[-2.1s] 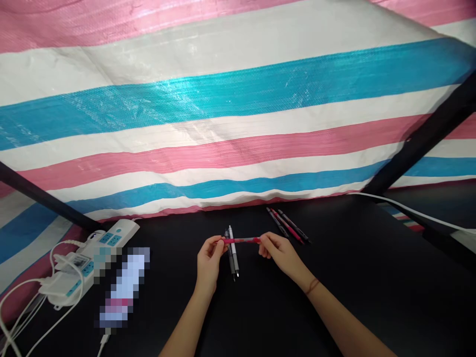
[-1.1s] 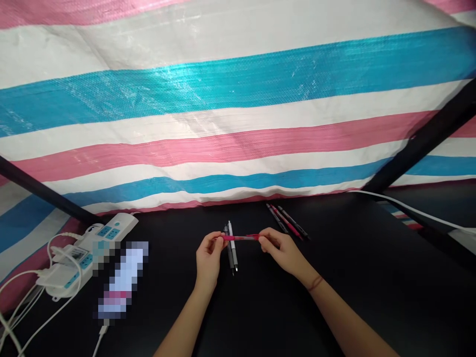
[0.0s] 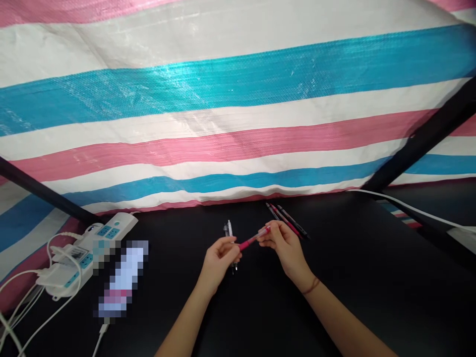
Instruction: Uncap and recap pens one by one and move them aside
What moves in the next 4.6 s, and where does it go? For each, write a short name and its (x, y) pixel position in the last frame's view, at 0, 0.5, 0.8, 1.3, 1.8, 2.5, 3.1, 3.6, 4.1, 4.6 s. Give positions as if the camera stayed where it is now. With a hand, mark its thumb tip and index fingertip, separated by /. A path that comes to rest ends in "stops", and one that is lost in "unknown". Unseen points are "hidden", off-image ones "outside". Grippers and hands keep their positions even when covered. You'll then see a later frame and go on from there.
red pen: (249, 241) (260, 263) (263, 261) (264, 263) (263, 263) (263, 263) (264, 265) (271, 225) (291, 217) (288, 216)
left hand: (242, 247)/(238, 242) (267, 270)/(266, 264) (267, 269)/(266, 264) (268, 268)/(266, 265) (269, 270)/(267, 266) (270, 270)/(267, 266) (271, 270)/(267, 266) (248, 255)/(250, 249) (241, 251)/(246, 249) (241, 251)/(246, 250)
right hand: (271, 223)/(266, 226) (255, 238)/(257, 226) (255, 238)/(257, 227) (256, 238)/(256, 227) (256, 239)/(255, 226) (256, 239)/(256, 227) (256, 238)/(256, 227) (267, 228)/(261, 226) (295, 223)/(293, 222) (289, 221)/(287, 220)

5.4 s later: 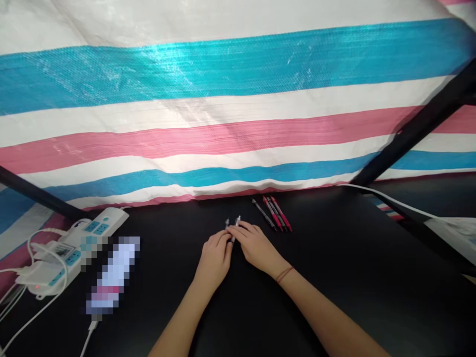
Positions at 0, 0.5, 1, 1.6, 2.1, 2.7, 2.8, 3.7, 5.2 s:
white pen: (235, 230) (243, 238) (232, 224) (237, 227) (243, 237) (239, 235) (238, 235) (239, 236) (228, 231)
gray pen: (227, 227) (216, 226) (226, 241) stops
left hand: (228, 244)/(235, 236) (219, 242)/(226, 231) (209, 229)/(212, 226) (213, 230)/(216, 227) (217, 237)/(221, 244) (218, 236)/(222, 239) (218, 235)/(222, 239) (220, 237)/(223, 243) (215, 234)/(220, 232)
right hand: (243, 239)/(226, 231) (253, 235)/(246, 236) (264, 218)/(269, 223) (259, 216)/(261, 225) (254, 230)/(253, 233) (258, 222)/(255, 230) (257, 224)/(257, 233) (255, 229)/(254, 228) (276, 216)/(276, 213)

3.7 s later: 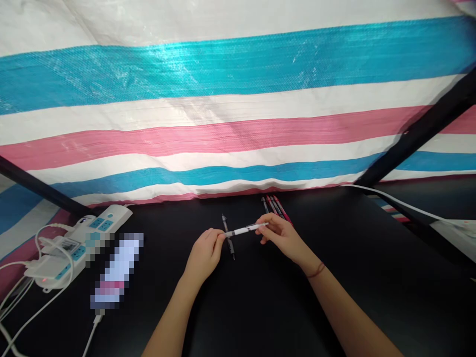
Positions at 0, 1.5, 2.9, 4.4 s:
left hand: (223, 234)/(226, 240) (218, 232)/(223, 229) (222, 235)/(227, 231) (222, 234)/(227, 231)
right hand: (258, 227)/(257, 226) (279, 215)/(279, 211) (260, 222)/(262, 228) (259, 229)/(258, 226)

